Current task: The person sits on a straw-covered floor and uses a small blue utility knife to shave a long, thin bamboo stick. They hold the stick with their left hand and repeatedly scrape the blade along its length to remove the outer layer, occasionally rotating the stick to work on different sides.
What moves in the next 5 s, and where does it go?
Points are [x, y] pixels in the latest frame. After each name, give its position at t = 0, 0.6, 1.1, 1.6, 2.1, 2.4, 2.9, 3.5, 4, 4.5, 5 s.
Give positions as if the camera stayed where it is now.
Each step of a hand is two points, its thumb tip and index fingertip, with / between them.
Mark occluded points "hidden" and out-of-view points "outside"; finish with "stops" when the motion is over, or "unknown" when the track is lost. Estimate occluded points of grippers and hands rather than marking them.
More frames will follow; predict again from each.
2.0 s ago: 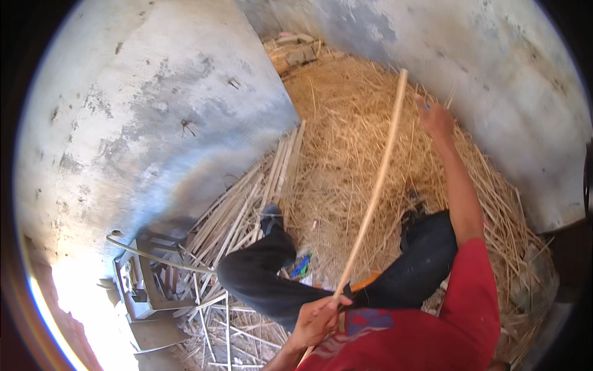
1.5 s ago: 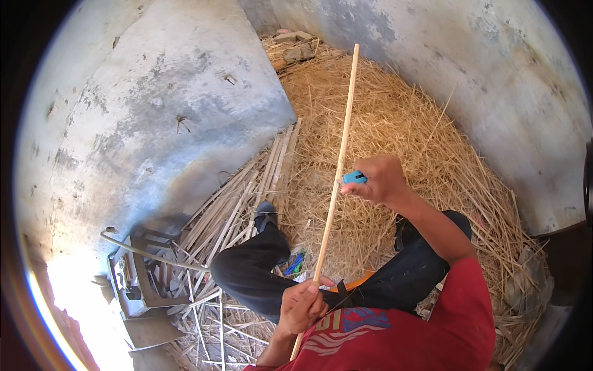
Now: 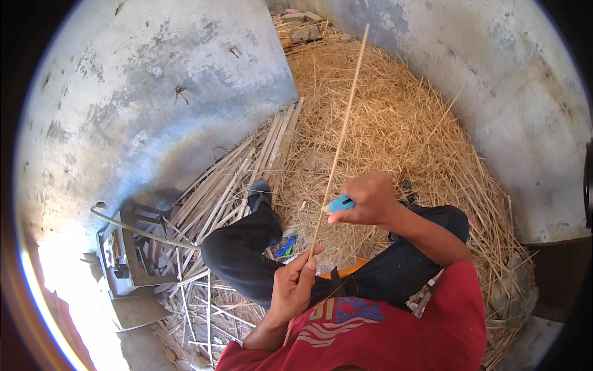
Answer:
long thin bamboo stick: [329, 187] [330, 185] [335, 186] [335, 192] [324, 189] [337, 188] [318, 202] [333, 183] [333, 180] [340, 184] [294, 188]
blue utility knife: [343, 204] [337, 205] [358, 159] [350, 163] [342, 167] [363, 144] [358, 154] [351, 168] [354, 161] [366, 138] hidden
left hand: [312, 262]/[318, 248] [315, 264]/[312, 248] [316, 264]/[314, 250] [310, 281]/[316, 272] [309, 263]/[313, 251] [310, 277]/[313, 266] [290, 286]/[302, 283] [312, 237]/[330, 240] [316, 236]/[332, 241] [323, 240]/[338, 244] [285, 252]/[303, 254]
right hand: [327, 221]/[358, 200] [326, 213]/[355, 196] [339, 180]/[369, 174] [419, 98]/[424, 123] [334, 173]/[360, 170] [356, 149]/[376, 152] [446, 115]/[456, 128] [337, 180]/[366, 174] [339, 177]/[370, 164] [353, 149]/[382, 139] [438, 92]/[435, 108]

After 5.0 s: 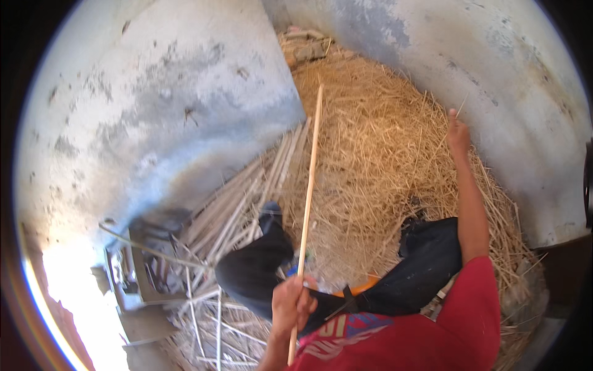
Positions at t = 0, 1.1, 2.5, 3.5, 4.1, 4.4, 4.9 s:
long thin bamboo stick: [307, 213] [334, 199] [376, 202] [341, 198] [343, 195] [344, 195] [337, 197]
blue utility knife: hidden [378, 202] hidden [363, 191] [352, 217] [355, 204] [362, 199]
left hand: [299, 274]/[317, 276] [314, 268]/[333, 270] [330, 296]/[342, 301] [321, 258]/[335, 271] [325, 255]/[337, 267] [328, 259]/[338, 270] [319, 272]/[327, 281]
right hand: [440, 108]/[438, 124] [387, 165]/[382, 213] [388, 130]/[396, 130] [352, 204]/[367, 195] [343, 227]/[369, 210] [348, 204]/[370, 192] [435, 102]/[438, 108]

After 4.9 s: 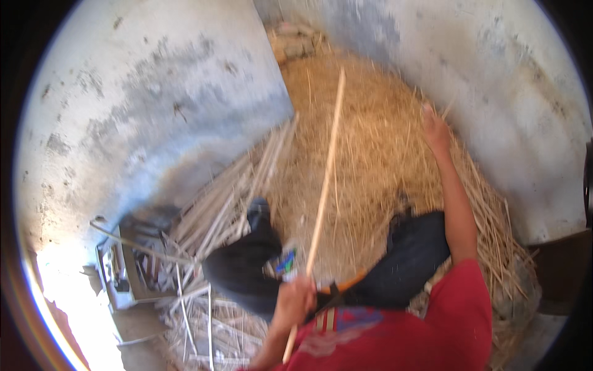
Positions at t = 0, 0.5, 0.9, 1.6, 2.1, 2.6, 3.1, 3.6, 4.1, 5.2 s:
long thin bamboo stick: [322, 204] [338, 209] [370, 214] [323, 207] [332, 215] [357, 214] [332, 209] [322, 211] [319, 215] [307, 219]
blue utility knife: [346, 206] [353, 202] [400, 123] [332, 240] [354, 182] [351, 191] [348, 202] [385, 157] [333, 225] hidden
left hand: [304, 279]/[313, 288] [315, 278]/[326, 289] [326, 314]/[330, 325] [310, 277]/[319, 284] [314, 282]/[322, 292] [315, 311]/[320, 322] [314, 284]/[321, 293] [305, 292]/[314, 298] [313, 277]/[324, 275] [297, 285]/[309, 284]
right hand: [422, 109]/[425, 115] [344, 216]/[365, 201] [388, 128]/[401, 141] [324, 254]/[346, 231] [342, 193]/[366, 187] [391, 133]/[400, 139] [336, 213]/[363, 205] [374, 153]/[381, 160] [321, 244]/[345, 227] [385, 134]/[392, 144]

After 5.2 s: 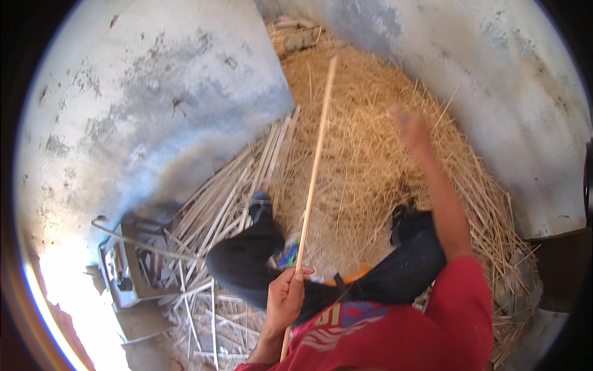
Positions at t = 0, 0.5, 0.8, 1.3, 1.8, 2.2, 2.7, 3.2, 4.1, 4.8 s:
long thin bamboo stick: [309, 199] [322, 192] [328, 196] [341, 191] [323, 178] [338, 191] [332, 196] [324, 196] [317, 195] [316, 208]
blue utility knife: hidden [337, 200] [343, 176] [364, 144] [373, 138] [379, 139] [366, 156] [341, 203] [334, 206] [356, 142]
left hand: [301, 269]/[313, 268] [316, 260]/[314, 242] [320, 267]/[318, 250] [324, 269]/[327, 255] [306, 269]/[314, 258] [313, 286]/[321, 277] [322, 245]/[326, 230] [319, 239]/[322, 221] [311, 236]/[316, 220] [312, 242]/[318, 230]
right hand: [389, 112]/[396, 124] [324, 220]/[348, 204] [330, 187]/[354, 182] [355, 157]/[375, 144] [366, 138]/[366, 150] [359, 134]/[362, 145] [343, 157]/[347, 165] [331, 222]/[358, 201] [327, 226]/[350, 203] [351, 148]/[366, 147]

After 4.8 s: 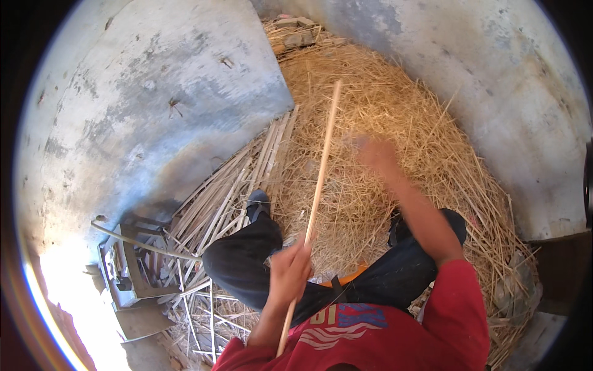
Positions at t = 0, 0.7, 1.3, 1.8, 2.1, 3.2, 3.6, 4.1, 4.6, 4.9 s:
long thin bamboo stick: [314, 209] [312, 198] [319, 199] [306, 201] [314, 199] [301, 215] [315, 202] [326, 199] [340, 205] [379, 224]
blue utility knife: [358, 142] [331, 204] [337, 188] [334, 201] [331, 206] [338, 204] [340, 203] [342, 188] [364, 146] [355, 169]
left hand: [310, 243]/[316, 230] [307, 242]/[309, 224] [318, 245]/[320, 228] [301, 252]/[302, 233] [306, 251]/[308, 232] [294, 263]/[296, 249] [309, 252]/[308, 233] [321, 253]/[319, 234] [325, 275]/[322, 258] [325, 312]/[330, 295]
right hand: [353, 148]/[368, 147] [321, 222]/[349, 202] [326, 198]/[353, 179] [325, 216]/[349, 202] [320, 225]/[346, 203] [409, 134]/[427, 145] [332, 216]/[352, 197] [328, 205]/[360, 186] [349, 154]/[371, 153] [427, 90]/[435, 114]

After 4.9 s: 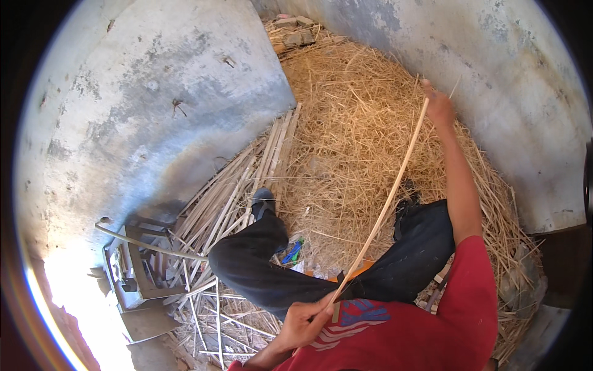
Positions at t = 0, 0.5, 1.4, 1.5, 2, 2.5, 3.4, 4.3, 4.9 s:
long thin bamboo stick: [382, 215] [319, 201] [321, 197] [323, 197] [324, 198] [322, 198] [309, 202] [315, 201] [289, 216]
blue utility knife: [355, 163] [338, 206] [334, 213] [340, 198] [339, 189] [338, 206] [356, 140] [331, 204] [390, 117]
left hand: [332, 306]/[336, 288] [309, 258]/[315, 244] [308, 241]/[325, 234] [311, 241]/[328, 234] [313, 246]/[330, 241] [314, 247]/[325, 238] [302, 255]/[313, 247] [309, 249]/[317, 240] [286, 264]/[294, 256]
right hand: [423, 83]/[431, 106] [328, 225]/[353, 206] [323, 232]/[350, 208] [327, 217]/[355, 195] [330, 196]/[356, 182] [327, 230]/[354, 206] [343, 147]/[364, 147] [322, 225]/[347, 196] [370, 109]/[384, 122]

